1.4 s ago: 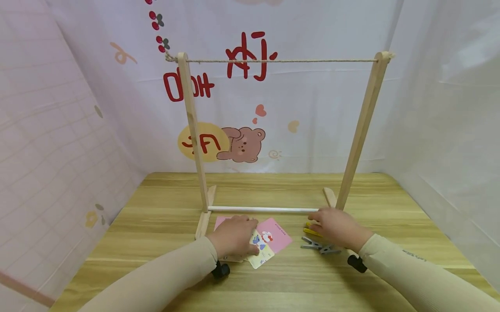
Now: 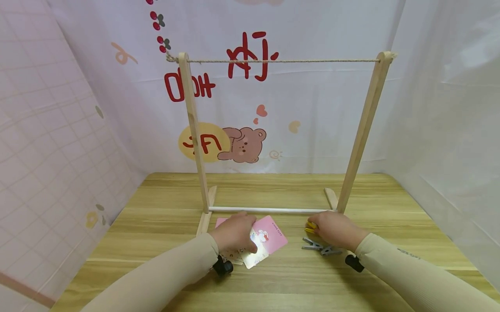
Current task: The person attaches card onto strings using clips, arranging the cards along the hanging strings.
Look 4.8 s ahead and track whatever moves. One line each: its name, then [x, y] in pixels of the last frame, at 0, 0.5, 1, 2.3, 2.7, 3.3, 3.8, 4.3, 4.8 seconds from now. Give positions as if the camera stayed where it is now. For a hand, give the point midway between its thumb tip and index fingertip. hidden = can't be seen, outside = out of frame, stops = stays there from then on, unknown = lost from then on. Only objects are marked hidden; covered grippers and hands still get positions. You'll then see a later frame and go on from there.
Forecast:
pink and yellow rabbit card: [262, 241] [259, 240] [258, 232] [252, 195] [248, 185] [241, 163] [238, 146] [235, 127] [231, 109]
yellow clothespin: [311, 228] [311, 227] [311, 227] [308, 197] [302, 185] [284, 160] [270, 139] [258, 111] [247, 83]
left hand: [257, 242] [256, 230] [258, 217] [246, 186] [240, 176] [231, 156] [225, 141] [222, 120] [216, 100]
right hand: [315, 232] [315, 233] [314, 229] [308, 201] [302, 187] [287, 162] [274, 141] [261, 112] [249, 81]

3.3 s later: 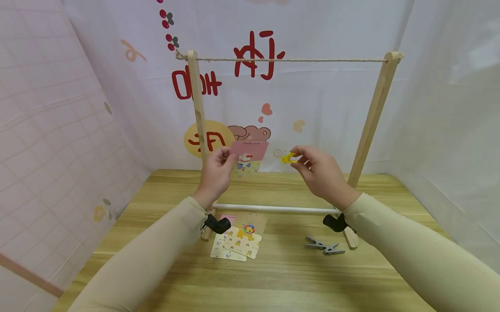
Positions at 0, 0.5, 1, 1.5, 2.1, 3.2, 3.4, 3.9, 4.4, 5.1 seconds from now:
pink and yellow rabbit card: [246, 160] [244, 144] [242, 125] [238, 107] [237, 94] [236, 88] [235, 87] [236, 90] stops
yellow clothespin: [289, 159] [276, 137] [265, 109] [255, 81] [245, 56] [242, 60] [240, 61] [237, 65] stops
left hand: [236, 154] [231, 139] [229, 118] [223, 98] [222, 85] [222, 77] [222, 77] [223, 80] stops
right hand: [292, 160] [280, 139] [268, 110] [257, 79] [246, 53] [242, 56] [240, 57] [238, 61] stops

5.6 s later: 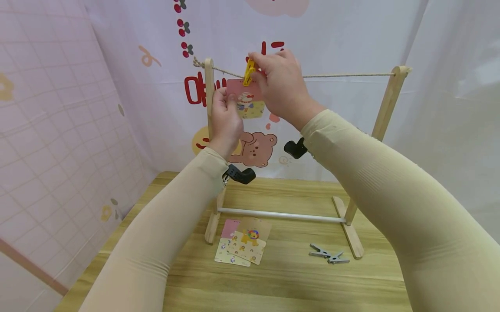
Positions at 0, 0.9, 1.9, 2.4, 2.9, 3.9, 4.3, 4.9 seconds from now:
pink and yellow rabbit card: [227, 243] [227, 243] [227, 243] [227, 243] [227, 243] [227, 243] [227, 243] [237, 255]
left hand: [235, 90] [236, 89] [241, 119] [245, 152] [256, 194] [251, 232] [251, 238] [252, 232]
right hand: [248, 63] [251, 62] [281, 90] [305, 146] [315, 190] [316, 237] [316, 245] [316, 249]

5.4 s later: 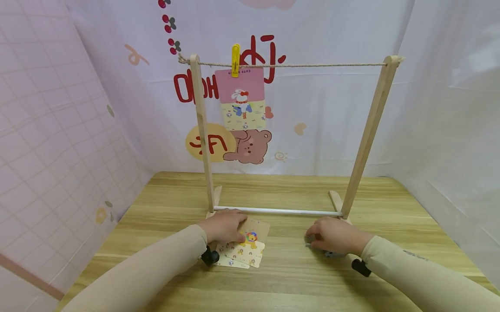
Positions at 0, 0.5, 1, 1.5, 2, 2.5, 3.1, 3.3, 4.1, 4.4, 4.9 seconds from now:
left hand: [248, 230] [250, 231] [250, 234] [250, 237] [248, 240] [247, 239] [248, 238] [248, 237] [249, 233] [248, 245] [248, 241]

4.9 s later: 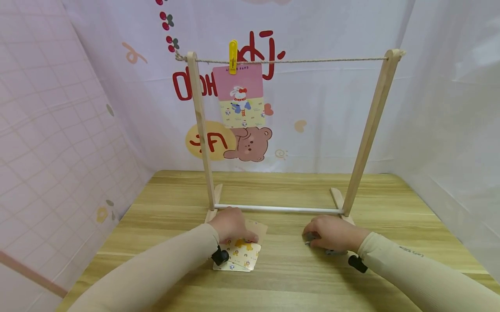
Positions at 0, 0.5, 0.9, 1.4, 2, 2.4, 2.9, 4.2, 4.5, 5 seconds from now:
tan and yellow lion card: [245, 243] [243, 243] [243, 242] [245, 244] [247, 236] [250, 228] [255, 212] [267, 188] [269, 182] [272, 171]
gray clothespin: [310, 238] [310, 238] [310, 238] [310, 238] [312, 232] [309, 224] [307, 213] [307, 187] [306, 182] [305, 167]
pink and yellow rabbit card: [230, 264] [232, 247] stops
left hand: [248, 239] [248, 233] [246, 228] [250, 224] [255, 216] [259, 210] [260, 202] [267, 182] [267, 177] [269, 165]
right hand: [308, 242] [308, 242] [308, 242] [308, 241] [308, 235] [305, 228] [303, 217] [307, 190] [307, 184] [310, 169]

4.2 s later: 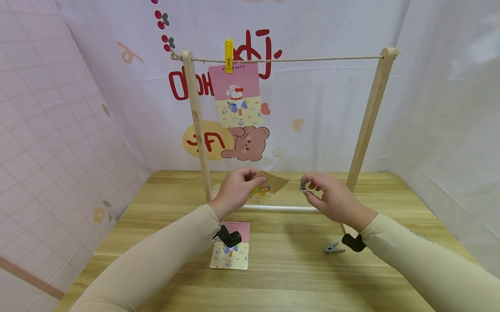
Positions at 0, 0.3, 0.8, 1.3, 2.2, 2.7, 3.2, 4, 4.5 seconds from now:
tan and yellow lion card: [264, 187] [266, 181] [269, 170] [274, 157] [279, 139] [283, 133] [283, 123] [284, 100] [282, 91]
gray clothespin: [304, 186] [303, 181] [302, 166] [302, 150] [305, 128] [309, 117] [310, 107] [307, 75] [302, 59]
left hand: [264, 182] [264, 176] [266, 165] [269, 152] [275, 130] [280, 121] [281, 109] [279, 86] [275, 75]
right hand: [305, 189] [305, 183] [307, 168] [310, 153] [313, 130] [317, 119] [318, 108] [315, 75] [309, 58]

